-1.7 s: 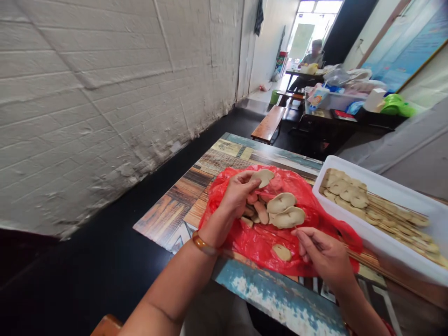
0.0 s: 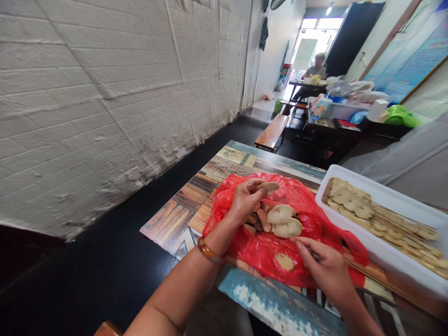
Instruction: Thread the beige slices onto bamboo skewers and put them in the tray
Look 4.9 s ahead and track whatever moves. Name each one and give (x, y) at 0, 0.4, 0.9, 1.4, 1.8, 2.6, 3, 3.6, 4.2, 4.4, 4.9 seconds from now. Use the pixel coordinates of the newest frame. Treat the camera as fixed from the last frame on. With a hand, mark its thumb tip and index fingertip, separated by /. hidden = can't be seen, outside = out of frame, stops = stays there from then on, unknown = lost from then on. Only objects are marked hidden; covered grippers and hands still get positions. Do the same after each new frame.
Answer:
beige slice: (268, 188) (270, 188) (268, 187) (269, 188) (269, 188) (271, 191) (271, 191) (269, 192) (274, 195) stops
left hand: (267, 191)/(268, 185) (270, 192)/(270, 185) (267, 188)/(266, 188) (267, 189)/(265, 190) (268, 189)/(265, 190) (272, 191)/(269, 192) (273, 193)/(269, 195) (273, 192)/(277, 194) (278, 197)/(282, 200) stops

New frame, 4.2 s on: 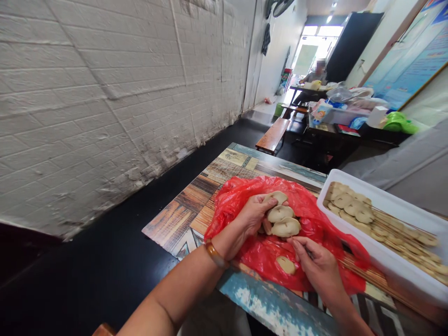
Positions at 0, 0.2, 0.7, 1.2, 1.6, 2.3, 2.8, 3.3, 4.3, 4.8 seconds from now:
bamboo skewer with beige slices: (286, 228) (286, 227) (287, 226) (290, 223) (291, 221) (290, 215) (296, 221) (288, 224) stops
beige slice: (277, 198) (275, 198) (278, 197) (281, 195) (282, 194) (276, 188) (280, 187) (272, 189) (275, 191) (277, 195)
left hand: (281, 200)/(285, 202) (281, 199)/(282, 203) (280, 198)/(284, 202) (287, 204)/(288, 203) (289, 207)/(290, 207) (293, 211)/(293, 207) (299, 218)/(300, 216) (283, 199)/(286, 201) (273, 188)/(278, 191) (275, 194)/(278, 198)
right hand: (294, 243)/(288, 244) (295, 243)/(288, 243) (297, 240)/(289, 242) (299, 238)/(292, 237) (300, 238)/(293, 236) (299, 237)/(291, 241) (300, 235)/(294, 244) (296, 238)/(290, 246) stops

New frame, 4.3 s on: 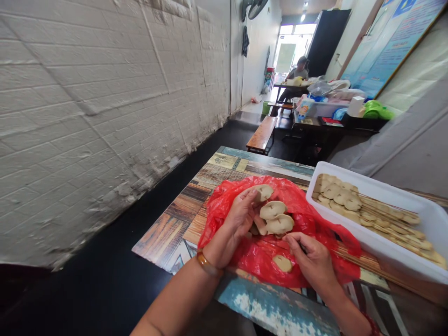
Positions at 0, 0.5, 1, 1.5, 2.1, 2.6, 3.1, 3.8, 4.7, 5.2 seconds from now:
bamboo skewer with beige slices: (279, 225) (278, 226) (279, 226) (292, 222) (306, 218) (303, 218) (307, 217) (283, 234) stops
beige slice: (262, 192) (265, 197) (267, 197) (279, 194) (292, 188) (287, 189) (295, 187) (265, 206) stops
beige slice: hidden hidden hidden hidden hidden hidden (269, 200) (252, 187) (255, 188) (258, 190)
left hand: (260, 190)/(266, 192) (264, 195)/(268, 198) (270, 200)/(268, 200) (267, 196)/(267, 195) (273, 216)/(278, 213) (270, 218)/(271, 215) (264, 200)/(260, 200) (254, 188)/(252, 184) (255, 189)/(254, 184) (259, 192)/(260, 186)
right hand: (289, 238)/(285, 245) (287, 239)/(283, 247) (288, 241)/(285, 249) (298, 234)/(295, 241) (315, 230)/(309, 234) (310, 230)/(305, 235) (313, 230)/(307, 230) (291, 247)/(290, 257) (291, 246)/(290, 256) (292, 244)/(287, 250)

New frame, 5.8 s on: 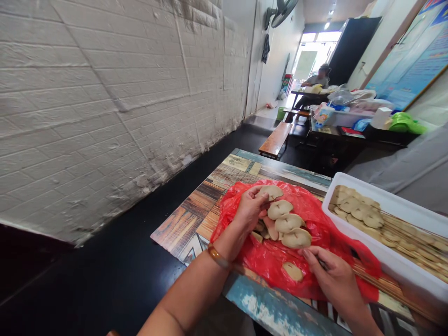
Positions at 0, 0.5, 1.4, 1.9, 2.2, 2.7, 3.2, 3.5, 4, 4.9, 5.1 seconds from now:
left hand: (273, 194)/(270, 189) (273, 195)/(266, 192) (269, 192)/(261, 188) (268, 191)/(262, 188) (269, 193)/(265, 190) (272, 193)/(265, 191) (271, 193)/(265, 188) (273, 193)/(268, 189) (273, 194)/(270, 196) (267, 194)/(265, 199) (270, 195)/(267, 200)

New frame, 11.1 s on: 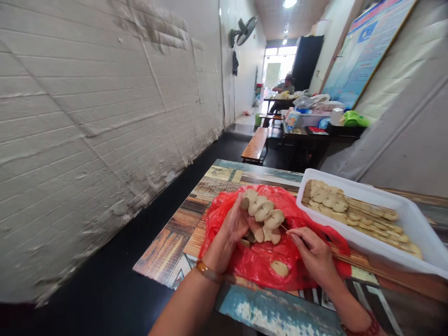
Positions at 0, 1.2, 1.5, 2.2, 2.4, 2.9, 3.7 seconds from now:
bamboo skewer with beige slices: (274, 219) (337, 190) stops
left hand: (240, 195)/(254, 199) (238, 191)/(251, 191) (238, 191)/(251, 191) (244, 231)/(254, 229) (240, 262)/(249, 258) (245, 277)/(248, 266) (245, 275)/(247, 263)
right hand: (292, 236)/(285, 236) (359, 191)/(360, 186) (369, 188)/(367, 186) (329, 268)/(318, 262) (332, 260)/(320, 253) (368, 277)/(358, 268) (378, 285)/(366, 278)

